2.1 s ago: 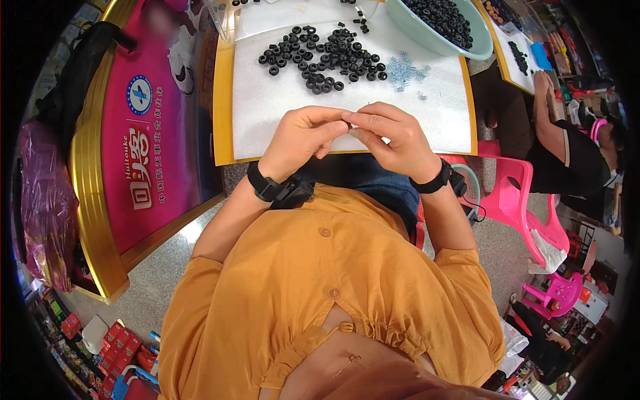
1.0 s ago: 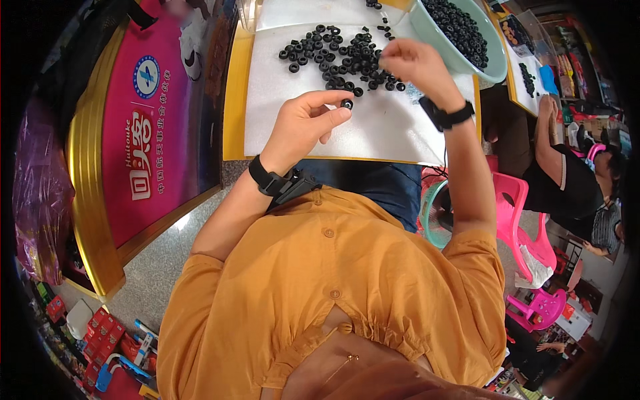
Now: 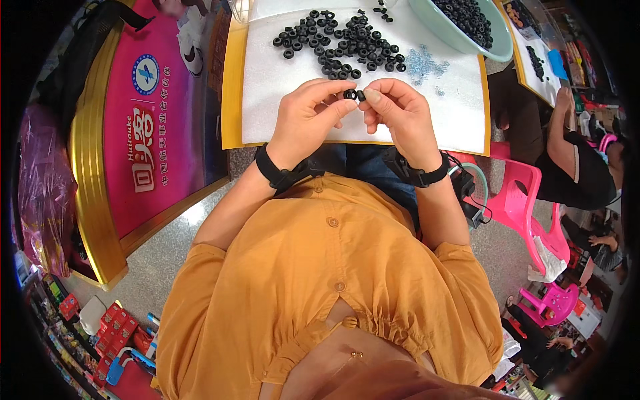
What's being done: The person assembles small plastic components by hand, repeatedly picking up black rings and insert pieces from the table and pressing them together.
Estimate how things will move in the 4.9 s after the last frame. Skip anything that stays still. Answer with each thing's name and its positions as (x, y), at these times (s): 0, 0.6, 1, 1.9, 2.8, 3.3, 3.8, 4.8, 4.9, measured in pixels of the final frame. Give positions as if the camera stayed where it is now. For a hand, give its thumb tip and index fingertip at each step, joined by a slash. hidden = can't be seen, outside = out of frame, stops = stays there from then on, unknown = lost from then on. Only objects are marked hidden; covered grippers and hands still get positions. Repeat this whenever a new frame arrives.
black plastic ring: (350, 95) (351, 97) (353, 105) (360, 111) (366, 108) hidden hidden hidden hidden
small black plastic insert: (361, 96) (361, 97) (359, 104) (364, 112) hidden hidden hidden hidden hidden
left hand: (352, 105)/(354, 87) (353, 106)/(355, 88) (356, 113)/(358, 96) (357, 116)/(362, 102) (362, 120)/(368, 97) (360, 120)/(366, 106) (355, 110)/(359, 98) stops
right hand: (371, 95)/(365, 93) (366, 98)/(363, 96) (366, 99)/(368, 105) (372, 101)/(365, 110) (381, 96)/(362, 105) (421, 20)/(422, 11) (379, 37)/(383, 35) (438, 86)/(437, 85) (438, 85)/(438, 85)

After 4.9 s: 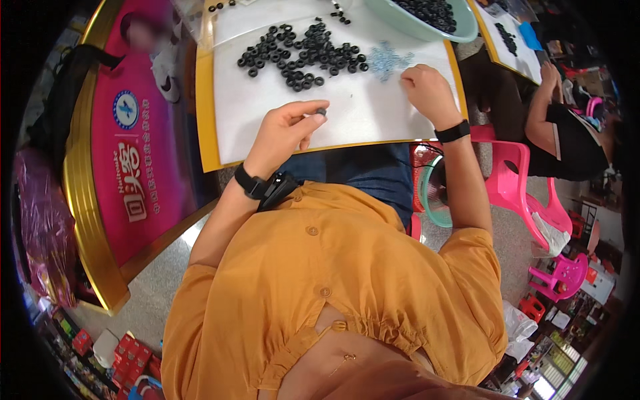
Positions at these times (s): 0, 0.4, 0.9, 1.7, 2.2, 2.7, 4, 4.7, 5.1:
black plastic ring: (321, 112) (323, 111) (326, 114) (315, 103) (311, 99) (305, 95) (315, 107) (322, 113) (326, 115)
small black plastic insert: hidden hidden hidden hidden hidden (319, 71) (321, 105) (328, 111) (331, 114)
left hand: (319, 117)/(326, 107) (322, 116)/(327, 107) (321, 114)/(331, 116) (309, 105)/(319, 99) (309, 102)/(315, 96) (307, 102)/(309, 91) (318, 115)/(312, 100) (325, 121)/(321, 104) (325, 122)/(326, 104)
right hand: (406, 78)/(406, 78) (360, 93)/(353, 86) (334, 116)/(329, 107) (334, 68)/(329, 61) (317, 20)/(328, 19) (325, 66)/(320, 65) (327, 106)/(321, 99) (334, 106)/(325, 104) (339, 102)/(323, 113)

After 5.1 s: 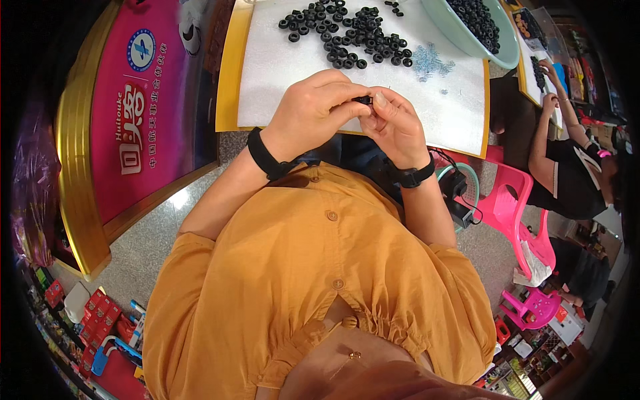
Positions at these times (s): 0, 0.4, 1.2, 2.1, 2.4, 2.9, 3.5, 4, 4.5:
left hand: (363, 107)/(369, 89) (363, 111)/(367, 94) (363, 108)/(368, 88) (356, 97)/(359, 83) (341, 74)/(345, 59) (360, 98)/(365, 87) (356, 97)/(361, 93) (351, 94)/(353, 85) (352, 97)/(359, 84)
right hand: (381, 90)/(361, 97) (383, 93)/(355, 100) (385, 82)/(371, 86) (370, 12)/(367, 7) (363, 29)/(359, 35) (367, 90)/(362, 101) (403, 95)/(402, 88) (437, 89)/(436, 81) (432, 85)/(433, 80)

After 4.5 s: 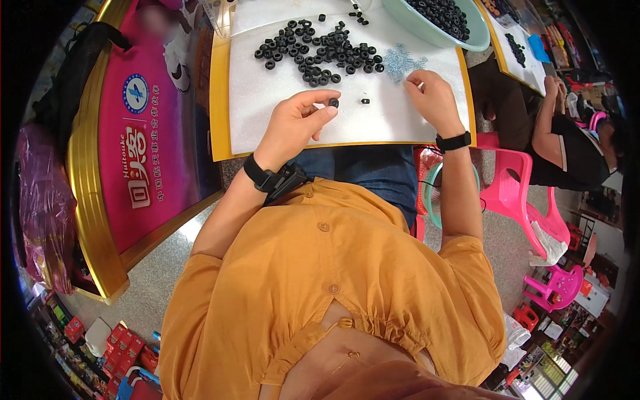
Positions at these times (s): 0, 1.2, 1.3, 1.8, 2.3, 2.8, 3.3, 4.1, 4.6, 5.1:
black plastic ring: (333, 103) (331, 99) (333, 101) (342, 109) (345, 111) (347, 114) (348, 115) (346, 117) hidden hidden
small black plastic insert: (365, 101) (365, 101) (366, 100) (347, 110) (349, 111) (351, 114) (355, 115) hidden hidden hidden
left hand: (333, 111)/(338, 97) (331, 104)/(335, 98) (333, 106)/(337, 99) (345, 119)/(345, 105) (348, 121)/(347, 104) (349, 124)/(345, 109) (347, 126)/(351, 108) (343, 125)/(350, 105) (341, 117)/(344, 100) (335, 110)/(338, 96)
right hand: (411, 84)/(411, 79) (378, 97)/(374, 89) (372, 101)/(370, 95) (355, 114)/(351, 108) (355, 108)/(351, 106) (360, 107)/(354, 106) (365, 105)/(345, 113) (358, 110)/(340, 117) (441, 14)/(443, 3) (326, 19)/(329, 15)

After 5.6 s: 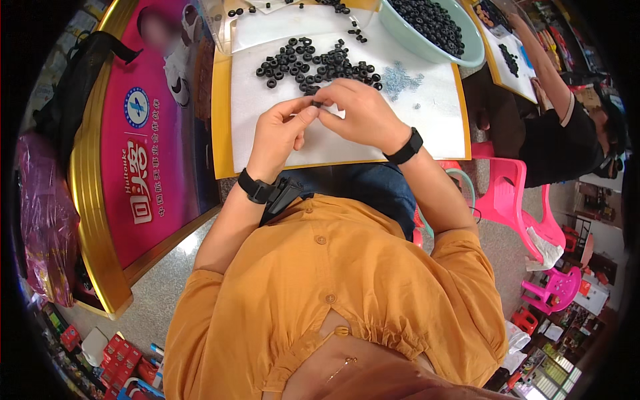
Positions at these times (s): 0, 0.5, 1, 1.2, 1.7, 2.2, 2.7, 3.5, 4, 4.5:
black plastic ring: (317, 104) (335, 125) (339, 126) (338, 128) (343, 133) (343, 138) (326, 116) (323, 113) (331, 127) (337, 131)
small black plastic insert: hidden hidden hidden hidden hidden hidden hidden (335, 105) (339, 122) (347, 126)
left hand: (311, 107)/(316, 101) (333, 129)/(332, 121) (337, 134)/(334, 122) (336, 134)/(334, 122) (344, 137)/(341, 127) (339, 133)/(344, 130) (328, 117)/(331, 111) (331, 122)/(328, 110) (337, 131)/(333, 115) (339, 135)/(340, 119)
right hand: (323, 109)/(321, 98) (405, 95)/(404, 89) (416, 92)/(419, 91) (413, 91)/(416, 90) (371, 119)/(368, 113) (347, 141)/(338, 127) (353, 48)/(349, 45) (340, 106)/(335, 98) (346, 119)/(340, 115) (354, 119)/(340, 128)

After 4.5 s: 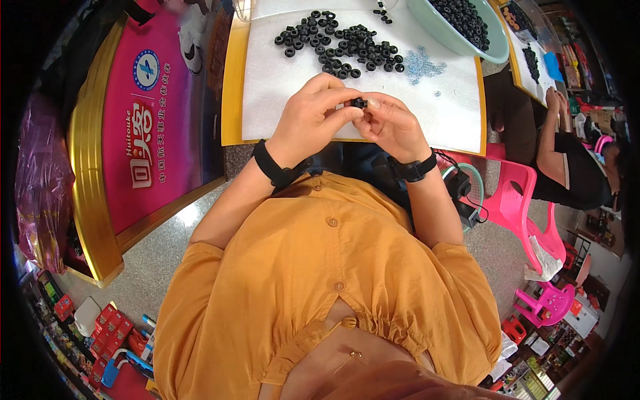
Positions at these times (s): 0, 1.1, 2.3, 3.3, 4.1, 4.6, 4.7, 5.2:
black plastic ring: hidden hidden (354, 104) (359, 105) (357, 105) (351, 93) stops
left hand: (356, 112)/(358, 95) (346, 94)/(346, 93) (348, 99)/(358, 104) (354, 105)/(362, 101) (351, 102)/(363, 98) (349, 97)/(355, 91) stops
right hand: (372, 96)/(356, 104) (388, 18)/(387, 6) (423, 85)/(419, 75) (430, 79)/(430, 74) (366, 108)/(360, 96) (380, 53)/(375, 46) (385, 33)/(383, 29) (383, 49)/(384, 46)

